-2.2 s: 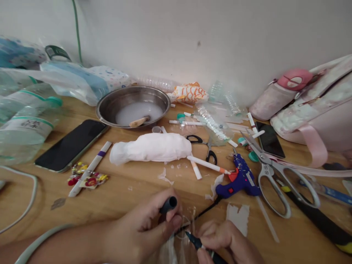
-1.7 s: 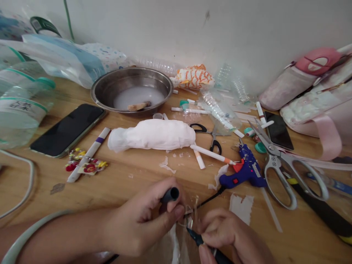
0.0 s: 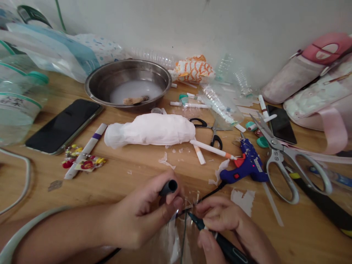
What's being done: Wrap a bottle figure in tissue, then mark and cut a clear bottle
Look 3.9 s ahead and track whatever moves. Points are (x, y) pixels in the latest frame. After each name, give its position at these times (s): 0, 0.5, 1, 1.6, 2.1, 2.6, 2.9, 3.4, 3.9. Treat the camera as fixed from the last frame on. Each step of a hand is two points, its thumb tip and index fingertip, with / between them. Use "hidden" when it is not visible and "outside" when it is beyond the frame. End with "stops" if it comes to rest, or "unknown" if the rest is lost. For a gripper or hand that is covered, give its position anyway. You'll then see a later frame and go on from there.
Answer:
dark green acrylic marker: (223, 243) (221, 249) (226, 251) (295, 232) (238, 244) (228, 245) (229, 245) (236, 246) (236, 251)
left hand: (182, 197)/(168, 208) (180, 199)/(170, 210) (180, 201)/(169, 213) (177, 200)/(166, 211) (180, 202)/(174, 215) (178, 206)/(173, 216) (176, 205)/(172, 215) (175, 204)/(172, 213) (175, 202)/(172, 213)
right hand: (200, 223)/(201, 231) (203, 229)/(203, 236) (203, 227)/(204, 236) (245, 195)/(248, 200) (206, 214)/(208, 223) (205, 217)/(203, 221) (208, 218)/(204, 222) (212, 219)/(210, 224) (212, 224)/(212, 234)

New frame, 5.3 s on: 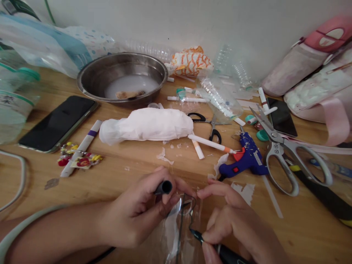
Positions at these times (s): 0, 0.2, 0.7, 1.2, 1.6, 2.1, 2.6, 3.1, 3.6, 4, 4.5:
dark green acrylic marker: (227, 255) (227, 257) (224, 258) (216, 261) (186, 259) (296, 257) (234, 261) (196, 254) (195, 259) (195, 259) (234, 261)
dark green marker cap: (164, 188) (163, 188) (164, 187) (164, 187) (165, 186) (159, 176) (156, 171) (158, 175) stops
clear plastic bottle piece: (179, 230) (179, 230) (179, 229) (179, 228) (180, 229) (177, 229) (179, 221) stops
left hand: (173, 198)/(167, 209) (174, 198)/(167, 208) (175, 195)/(168, 204) (173, 196)/(169, 206) (176, 194)/(167, 204) (174, 186)/(166, 198) (175, 181)/(161, 191) (176, 184)/(162, 194) stops
right hand: (208, 236)/(209, 251) (216, 231)/(213, 255) (207, 247)/(198, 259) (202, 246)/(195, 259) (195, 251)/outside (234, 249)/(225, 246) (211, 245)/(219, 259) (199, 246)/(196, 235) (195, 250)/(190, 230) (197, 252)/(197, 234) (201, 237)/(208, 246)

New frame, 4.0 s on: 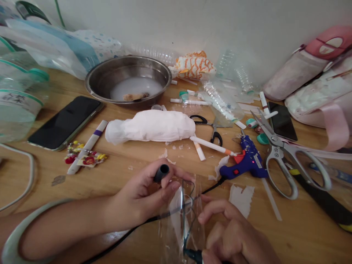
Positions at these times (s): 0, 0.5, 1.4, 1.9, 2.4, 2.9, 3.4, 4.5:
dark green acrylic marker: (196, 256) (233, 258) (250, 246) (249, 247) (250, 244) (247, 241) (248, 241) (251, 238)
dark green marker cap: (161, 173) (161, 173) (162, 176) (162, 176) (163, 178) (164, 185) stops
clear plastic bottle piece: (182, 220) (182, 220) (182, 224) (182, 224) (182, 225) (181, 232) stops
left hand: (178, 184)/(164, 193) (178, 183)/(166, 193) (179, 188)/(166, 198) (179, 187)/(166, 198) (178, 189)/(167, 200) (179, 194)/(170, 203) stops
right hand: (197, 249)/(197, 232) (202, 235)/(209, 243) (213, 219)/(222, 238) (216, 216)/(223, 239) (214, 214)/(223, 233) (212, 216)/(221, 226) (212, 213)/(220, 228) (216, 209)/(221, 221)

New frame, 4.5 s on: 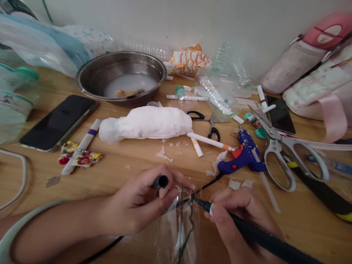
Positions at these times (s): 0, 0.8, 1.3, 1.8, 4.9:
dark green acrylic marker: (249, 232) (246, 228) (241, 227) (245, 228) (230, 256)
dark green marker cap: (160, 182) (165, 188) (168, 189) (166, 187) (162, 181)
left hand: (176, 193)/(166, 201) (179, 197)/(170, 205) (179, 199)/(183, 204) (179, 198)/(168, 207) (178, 192)/(165, 201)
right hand: (213, 204)/(219, 216) (209, 202)/(215, 210) (202, 202)/(210, 209) (210, 197)/(214, 212) (199, 236)/(216, 255)

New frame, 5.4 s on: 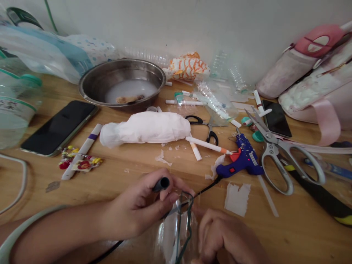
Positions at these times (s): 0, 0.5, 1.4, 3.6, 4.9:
dark green acrylic marker: (248, 245) (272, 229) (250, 243) (210, 256) hidden
dark green marker cap: (161, 185) (158, 180) (165, 199) stops
clear plastic bottle piece: (176, 230) (177, 227) (178, 237) (175, 238) (174, 240)
left hand: (176, 194)/(161, 203) (173, 193)/(160, 202) (185, 214)/(160, 214) (180, 210)/(177, 222) (182, 210)/(176, 222)

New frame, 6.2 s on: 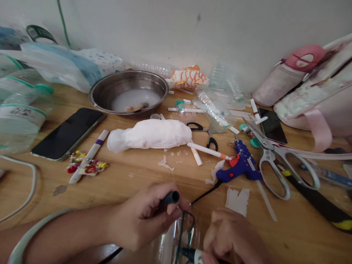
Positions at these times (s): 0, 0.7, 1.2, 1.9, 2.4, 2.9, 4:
dark green acrylic marker: (197, 256) (231, 250) (235, 242) (236, 241) (252, 225) (228, 223) (257, 230)
dark green marker cap: (171, 198) (171, 199) (171, 196) (172, 194) (144, 165) (130, 152) (168, 175)
clear plastic bottle piece: (178, 238) (178, 238) (179, 238) (180, 238) (177, 219) (182, 192) (196, 195)
left hand: (184, 212)/(180, 224) (181, 211)/(174, 223) (185, 211)/(167, 214) (182, 212)/(169, 213) (164, 180)/(149, 183) (158, 157)/(143, 164) (179, 224)/(172, 186)
right hand: (205, 235)/(222, 261) (209, 224)/(224, 248) (211, 215)/(222, 238) (211, 214)/(221, 236) (220, 204)/(222, 191) (183, 218)/(206, 202) (245, 220)/(253, 228)

